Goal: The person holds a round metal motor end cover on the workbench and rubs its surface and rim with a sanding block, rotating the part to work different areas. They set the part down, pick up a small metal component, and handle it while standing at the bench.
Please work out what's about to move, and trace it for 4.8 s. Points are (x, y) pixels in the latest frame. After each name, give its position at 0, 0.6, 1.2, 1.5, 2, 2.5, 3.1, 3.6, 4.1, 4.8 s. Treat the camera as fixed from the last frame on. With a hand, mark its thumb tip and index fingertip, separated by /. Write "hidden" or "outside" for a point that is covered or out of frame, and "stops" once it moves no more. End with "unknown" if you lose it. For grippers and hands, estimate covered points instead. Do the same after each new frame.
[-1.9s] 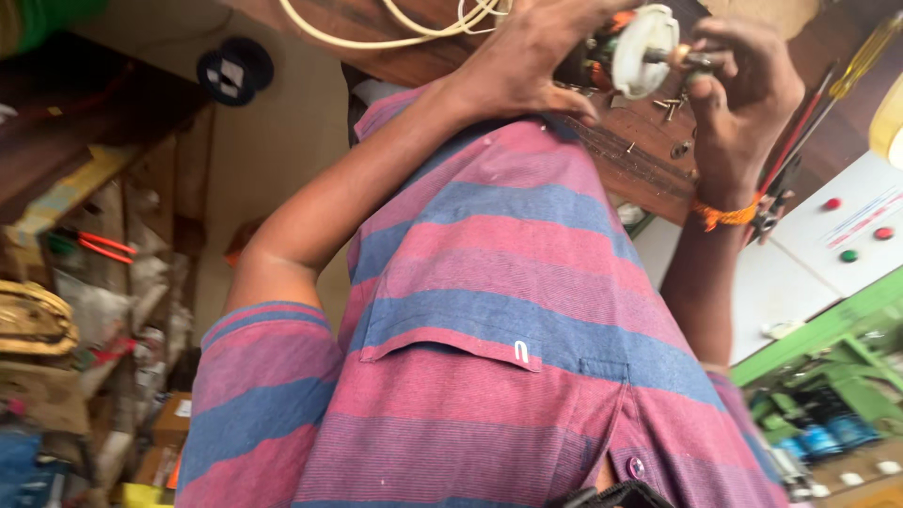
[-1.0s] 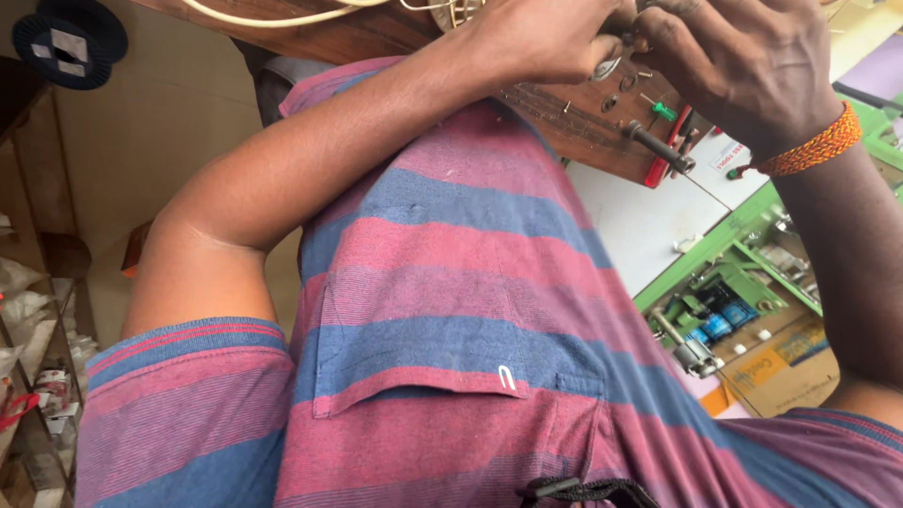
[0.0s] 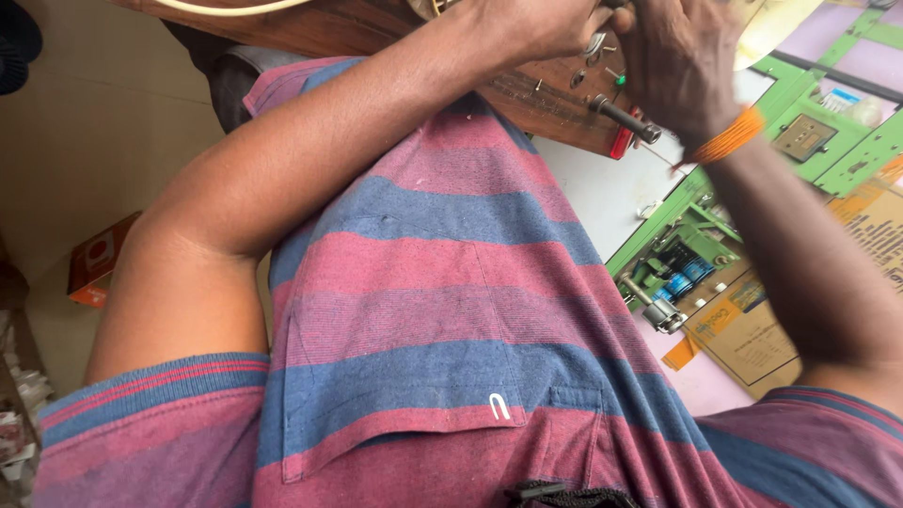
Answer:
fan motor with round white end cover: (590, 40) (580, 34) (580, 30) (577, 34) (580, 49) (571, 74) (563, 62) (512, 31) (469, 11) outside
small brass bushing: hidden hidden hidden hidden hidden hidden hidden (584, 71) (499, 78) (534, 73)
left hand: (608, 17)/(604, 9) (602, 10)/outside (597, 9)/outside (598, 13)/outside (600, 23)/(584, 12) (586, 53)/(589, 39) (578, 47)/(584, 21) (518, 31)/outside outside outside
right hand: (627, 16)/(633, 14) (611, 16)/outside (611, 26)/(631, 0) outside/(643, 5) (603, 21)/(617, 52) (611, 39)/(622, 80) (634, 36)/(633, 22) (609, 63)/(574, 88) (515, 85)/(496, 70) (538, 93)/(531, 90)

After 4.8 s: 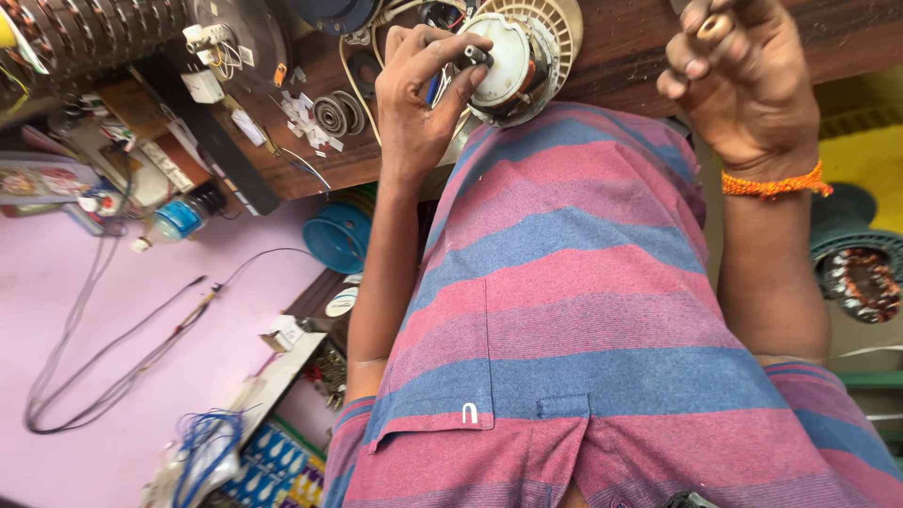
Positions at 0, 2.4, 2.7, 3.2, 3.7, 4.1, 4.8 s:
fan motor with round white end cover: (501, 62) (514, 66) (519, 69) (519, 64) (529, 56) (540, 51) (549, 29)
small brass bushing: (714, 27) hidden hidden hidden hidden hidden outside
dark brown sanding piece: hidden hidden (632, 13) (614, 45) (573, 31) (559, 8) (611, 41)
left hand: (484, 74)/(481, 41) (451, 100)/(445, 67) (502, 87)/(498, 43) (523, 83)/(507, 18) (551, 85)/outside (556, 86)/outside (566, 71)/outside
right hand: (735, 46)/(726, 47) outside outside (631, 41)/(621, 24) (581, 41)/(574, 12) (575, 23)/outside (618, 32)/outside

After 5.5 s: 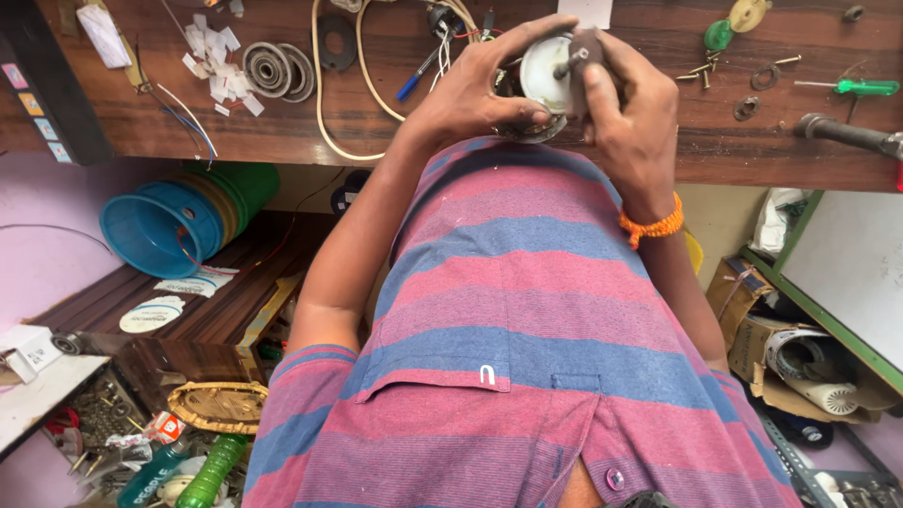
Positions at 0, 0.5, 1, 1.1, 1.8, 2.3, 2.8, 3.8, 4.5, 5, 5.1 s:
dark brown sanding piece: (587, 59) (575, 92) (588, 63) (591, 56) (583, 86) (578, 80) (569, 71) (570, 43) (572, 57) (572, 60) (571, 46)
left hand: (547, 128)/(564, 17) (546, 124)/(558, 22) (562, 124)/(557, 22) (563, 125)/(558, 25) (566, 131)/outside (570, 123)/outside (550, 132)/(540, 0) (567, 121)/(545, 20) (559, 116)/(534, 29) (571, 123)/(530, 32) (565, 120)/(538, 14)
right hand: (592, 64)/(581, 28) (588, 64)/(583, 30) (592, 68)/(590, 22) (601, 80)/(597, 32) (589, 87)/(588, 30) (589, 86)/(586, 30) (574, 87)/(568, 31) (582, 67)/(573, 22) (572, 74)/(566, 27) stops

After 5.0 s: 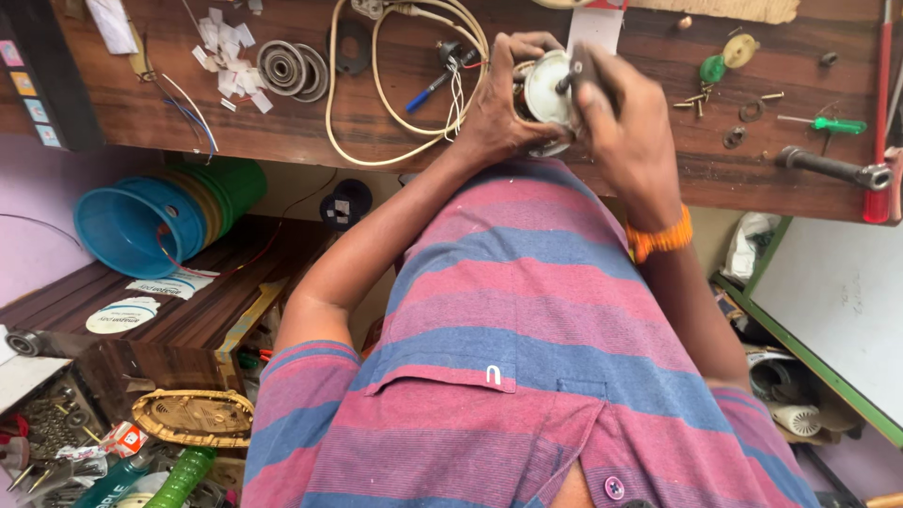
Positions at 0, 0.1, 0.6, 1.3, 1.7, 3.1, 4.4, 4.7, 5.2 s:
dark brown sanding piece: (584, 73) (583, 60) (584, 66) (596, 98) (588, 86) (585, 66) (578, 86) (582, 85) (572, 79)
left hand: (575, 136)/(540, 47) (571, 132)/(550, 30) (561, 137)/(567, 43) (564, 137)/(551, 16) (552, 119)/outside (535, 121)/outside (568, 120)/outside (549, 131)/(545, 3) (569, 129)/outside
right hand: (586, 84)/(583, 42) (586, 86)/(585, 41) (587, 90)/(581, 58) (600, 98)/(590, 57) (595, 87)/(587, 45) (598, 80)/(596, 48) (580, 82)/(580, 45) (586, 81)/(576, 41) (575, 83)/(572, 41)

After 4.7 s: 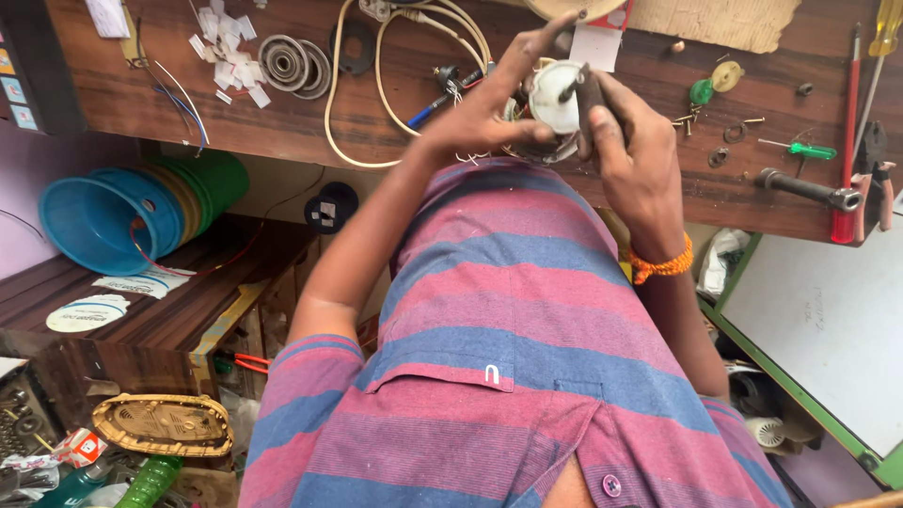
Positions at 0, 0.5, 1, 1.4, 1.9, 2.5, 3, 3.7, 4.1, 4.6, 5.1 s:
fan motor with round white end cover: (555, 99) (550, 96) (545, 93) (549, 90) (540, 97) (539, 79) (543, 68) (549, 47) (546, 59) (561, 63) (573, 57)
dark brown sanding piece: (588, 102) (580, 95) (574, 78) (578, 101) (570, 97) (561, 97) (578, 66) (569, 62) (579, 55) (592, 58) (616, 45)
left hand: (552, 145)/(555, 21) (571, 143)/(548, 10) (558, 133)/(550, 22) (563, 142)/(550, 11) (546, 147)/(542, 14) (548, 120)/(531, 7) (545, 106)/(535, 2) (552, 81)/(550, 7) (557, 100)/outside (566, 104)/outside (582, 92)/outside
right hand: (593, 98)/(584, 60) (584, 99)/(582, 59) (583, 99)/(581, 58) (581, 98)/(566, 64) (574, 102)/(563, 65) (572, 117)/(561, 83) (586, 80)/(579, 47) (575, 78)/(576, 36) (585, 68)/(593, 27) (590, 55)/(587, 10) (626, 61)/(630, 19)

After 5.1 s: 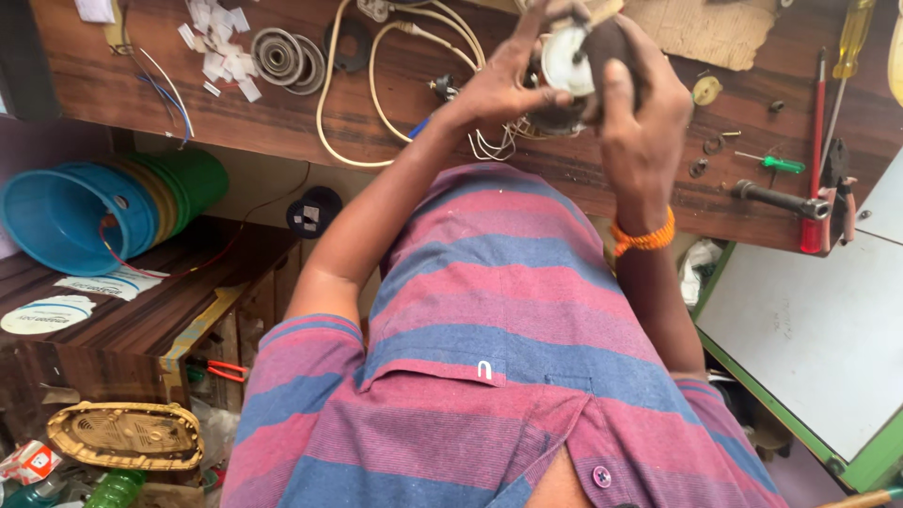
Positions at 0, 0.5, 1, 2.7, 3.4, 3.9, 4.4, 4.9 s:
fan motor with round white end cover: (564, 66) (564, 68) (550, 70) (506, 71) (541, 75) (554, 73) (544, 74) (548, 77)
dark brown sanding piece: (608, 54) (607, 76) (586, 52) (567, 70) (575, 72) (575, 84) (577, 68) (575, 76)
left hand: (572, 101)/outside (556, 106)/outside (549, 111)/(558, 5) (494, 105)/(519, 10) (538, 116)/(547, 11) (552, 111)/(556, 14) (532, 110)/(541, 7) (548, 115)/(542, 0)
right hand: (618, 70)/(622, 30) (611, 93)/(613, 63) (582, 60)/(588, 32) (557, 71)/(588, 60) (568, 80)/(578, 55) (579, 100)/(584, 67) (576, 78)/(582, 41) (575, 83)/(572, 33)

